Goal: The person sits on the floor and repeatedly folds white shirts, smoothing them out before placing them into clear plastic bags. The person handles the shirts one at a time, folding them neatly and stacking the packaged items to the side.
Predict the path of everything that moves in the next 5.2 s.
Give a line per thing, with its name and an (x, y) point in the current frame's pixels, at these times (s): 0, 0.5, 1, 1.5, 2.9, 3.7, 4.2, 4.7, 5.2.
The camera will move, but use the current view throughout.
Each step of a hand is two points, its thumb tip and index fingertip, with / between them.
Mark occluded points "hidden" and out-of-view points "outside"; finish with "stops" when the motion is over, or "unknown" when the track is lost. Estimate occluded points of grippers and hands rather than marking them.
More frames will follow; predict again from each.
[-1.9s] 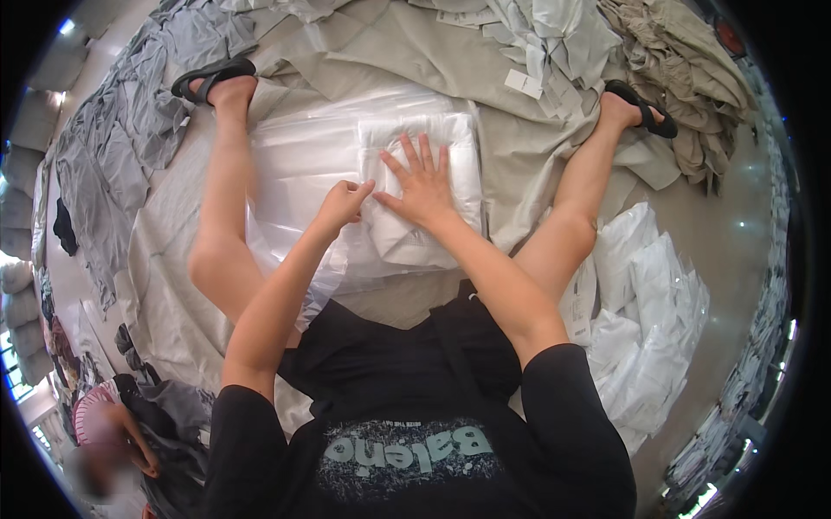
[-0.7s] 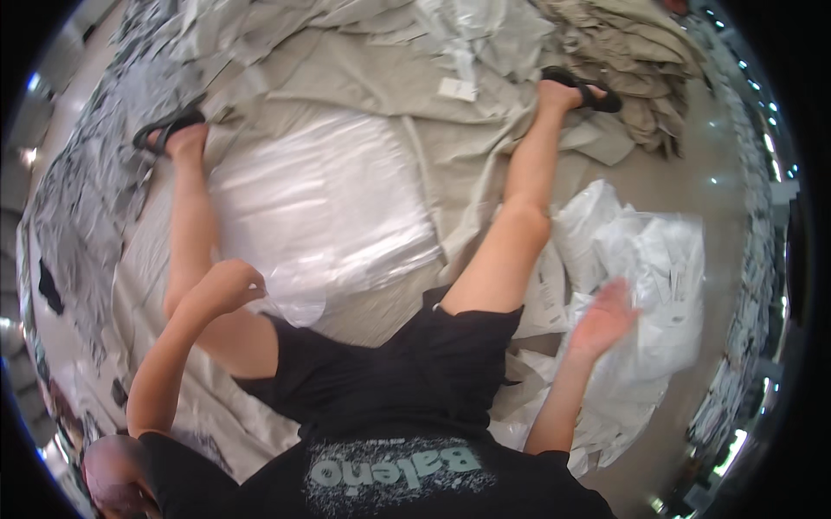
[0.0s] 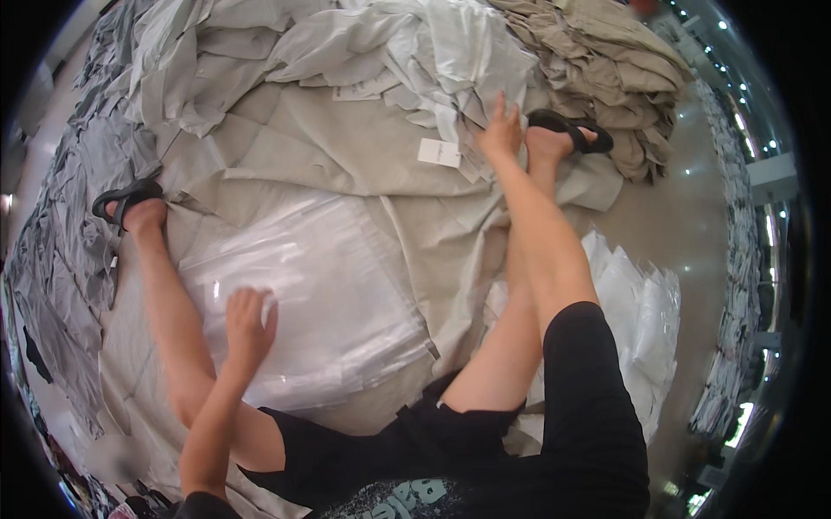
white shirt with an oval logo: (473, 67) (452, 37) (348, 448) (269, 483) (309, 225) (331, 257) (331, 249) (368, 238) (364, 237)
left hand: (270, 304)/(267, 291) (343, 240)/(321, 209) (321, 204)/(311, 172) unknown
right hand: (485, 126)/(502, 95) outside (266, 228)/(278, 163) (439, 228)/(437, 175) (435, 289)/(422, 229) (514, 269)/(502, 252) (264, 225)/(267, 192) (470, 229)/(429, 214) (461, 229)/(467, 209)

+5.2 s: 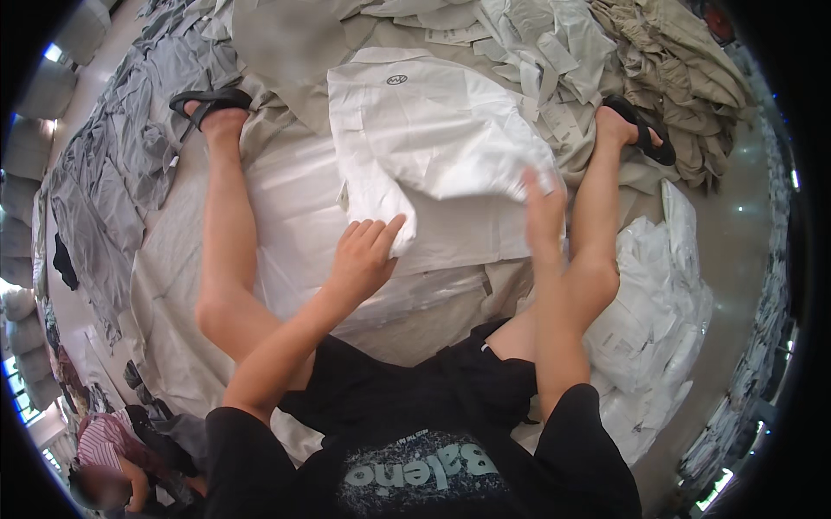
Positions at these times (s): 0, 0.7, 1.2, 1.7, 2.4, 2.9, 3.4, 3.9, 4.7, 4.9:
white shirt with an oval logo: (435, 162) (443, 171) (440, 173) (410, 178) (418, 214) (406, 199) (407, 192) (401, 166) (388, 232) (386, 227)
left hand: (393, 254)/(404, 219) (362, 132)/(365, 120) (383, 134)/(371, 109) (368, 135)/(369, 128) (419, 81)/(397, 95) (383, 142)/(381, 124) (427, 180)/(426, 157) (419, 201)/(419, 176) (299, 211)/(323, 210) (305, 190)/(319, 196)
right hand: (528, 170)/(535, 154) (455, 257)/(427, 237) (533, 188)/(547, 169) (391, 248)/(392, 225) (457, 261)/(454, 250) (435, 263)/(449, 227) (445, 197)/(447, 183) (413, 59)/(411, 61) (444, 189)/(453, 168) (393, 145)/(403, 146)

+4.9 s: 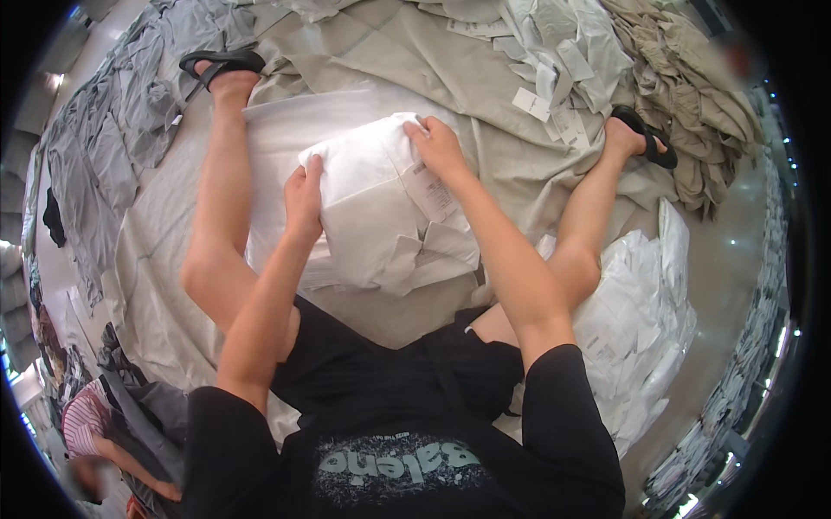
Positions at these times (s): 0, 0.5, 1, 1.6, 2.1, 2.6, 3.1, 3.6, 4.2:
white shirt with an oval logo: (390, 205) (364, 178) (368, 183) (371, 168) (378, 172) (371, 170) (362, 158) (383, 143) (462, 196)
clear plastic zip bag: hidden hidden hidden hidden hidden hidden (298, 200) (298, 200) (332, 189)
left hand: (313, 158)/(325, 166) (315, 165)/(296, 146) (336, 204)/(320, 203) (358, 199)/(336, 194) (362, 187)/(353, 181) (365, 192)/(341, 178) (340, 189)/(330, 186) (388, 189)/(393, 171) (356, 182)/(352, 150)
right hand: (407, 125)/(416, 128) (400, 125)/(406, 102) (407, 178)/(426, 152) (370, 186)/(378, 155) (409, 160)/(425, 145) (383, 168)/(396, 151) (368, 173)/(412, 137) (372, 171)/(394, 146) (457, 187)/(462, 170)

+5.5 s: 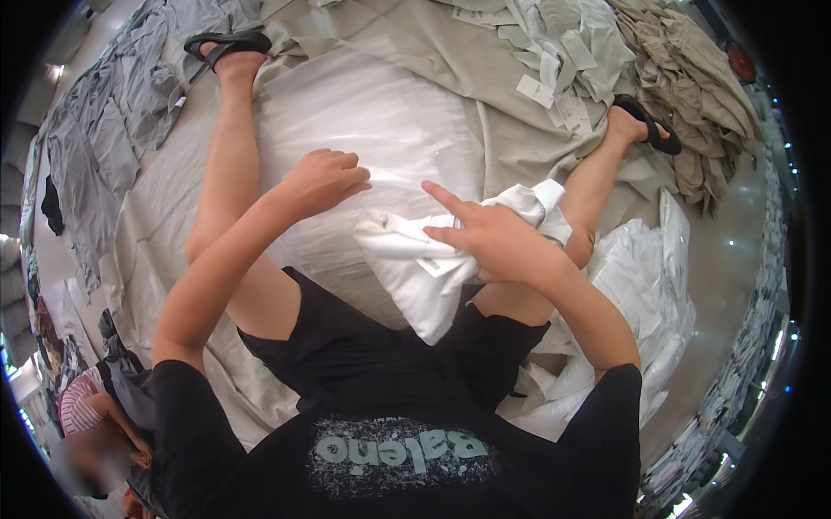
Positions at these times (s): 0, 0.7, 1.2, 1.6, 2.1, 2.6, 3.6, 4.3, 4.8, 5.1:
white shirt with an oval logo: (435, 259) (431, 270) (429, 279) (423, 283) (423, 271) (378, 302) (405, 222) (377, 219) (398, 196) (407, 181)
clear plastic zip bag: (367, 149) (369, 160) (358, 163) (372, 158) (384, 160) (402, 152) (399, 149) (389, 131) (383, 122) (397, 122)
left hand: (366, 186)/(365, 175) (366, 240)/(367, 234) (414, 240)/(416, 235) (388, 250)/(384, 242) (300, 223)/(317, 219) (361, 233)/(371, 228) (327, 197)/(338, 176) (377, 203)/(416, 190) (325, 184)/(333, 175) (336, 207)/(342, 199)
right hand: (480, 255)/(437, 233) (464, 263)/(434, 238) (461, 271)/(430, 244) (458, 279)/(428, 258) (464, 275)/(430, 246) (418, 311)/(391, 278) (407, 233)/(418, 213) (371, 214)/(385, 212) (401, 182)/(397, 174) (416, 169)/(412, 168)

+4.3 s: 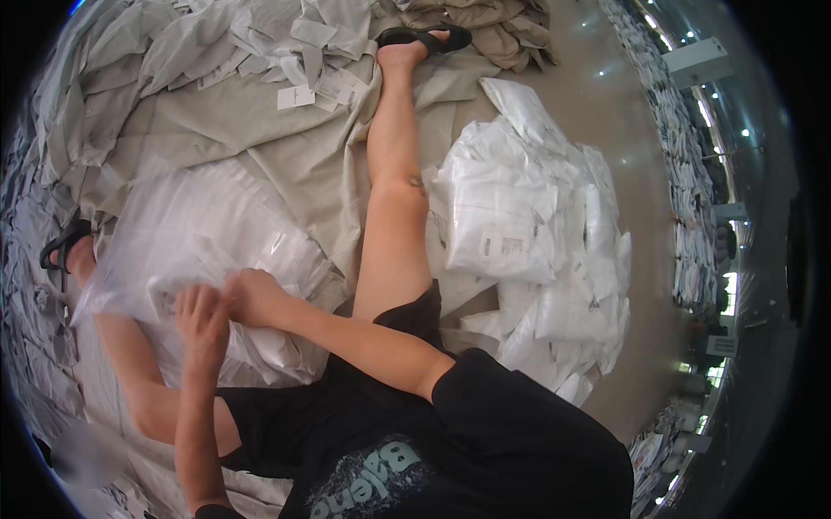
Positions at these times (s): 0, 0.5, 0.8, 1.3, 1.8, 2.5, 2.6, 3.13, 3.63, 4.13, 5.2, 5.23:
white shirt with an oval logo: (234, 309) (224, 285) (220, 269) (217, 238) (204, 231) (209, 239) (213, 236) (218, 240) (220, 236) (220, 246) (175, 298) (171, 298)
clear plastic zip bag: (175, 247) (171, 240) (184, 229) (193, 236) (187, 233) (199, 236) (200, 235) (208, 234) (205, 234) (204, 247) (174, 303) (173, 301)
left hand: (212, 304)/(224, 275) (173, 316)/(172, 307) (197, 325)/(194, 316) (243, 329)/(229, 325) (237, 300)/(225, 287) (256, 309)/(249, 312) (258, 304)/(251, 308) (249, 313)/(240, 312) (250, 318)/(242, 314) (246, 317)/(237, 312) (86, 351)/(86, 337) (85, 353)/(85, 338)
right hand: (225, 309)/(236, 298) (212, 275)/(214, 267) (214, 258)/(220, 254) (211, 253)/(234, 232) (216, 248)/(216, 204) (228, 263)/(216, 220) (227, 252)/(229, 203) (244, 282)/(233, 238) (267, 267)/(260, 236) (283, 216)/(276, 210) (229, 218)/(226, 207) (229, 217)/(226, 207)

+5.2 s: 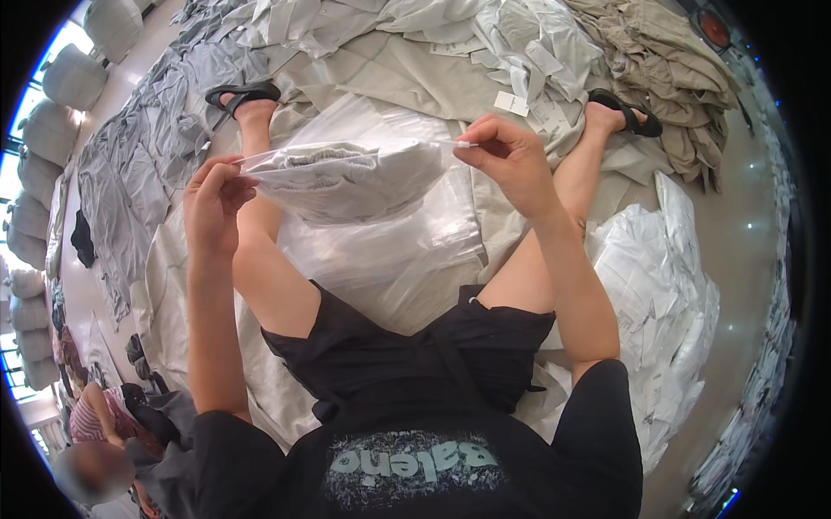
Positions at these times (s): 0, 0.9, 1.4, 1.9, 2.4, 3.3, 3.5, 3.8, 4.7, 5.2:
white shirt with an oval logo: (353, 179) (402, 168) (393, 168) (377, 147) (412, 207) (425, 210) (589, 225) (658, 260) stops
clear plastic zip bag: (353, 182) (392, 165) (384, 166) (377, 147) (404, 210) (424, 217) (587, 232) (658, 261) stops
white shirt with a zipper: (539, 45) (539, 45) (539, 45) (539, 45) (539, 45) (539, 45) (539, 45) (539, 45) (534, 42) (505, 10)
left hand: (234, 165)/(243, 155) (433, 128)/(435, 115) (416, 127)/(414, 121) (316, 96)/(319, 90) (346, 197)/(333, 183) (376, 145)/(385, 156) (357, 221)/(346, 199) (379, 227)/(379, 194) (333, 217)/(334, 198) (414, 84)/(387, 45)
right hand: (454, 150)/(454, 142) (464, 136)/(460, 128) (467, 136)/(464, 132) (471, 105)/(469, 101) (404, 190)/(418, 152) (503, 186)/(488, 191) (649, 240)/(633, 225) (639, 326)/(636, 309) (571, 77)/(582, 70) outside

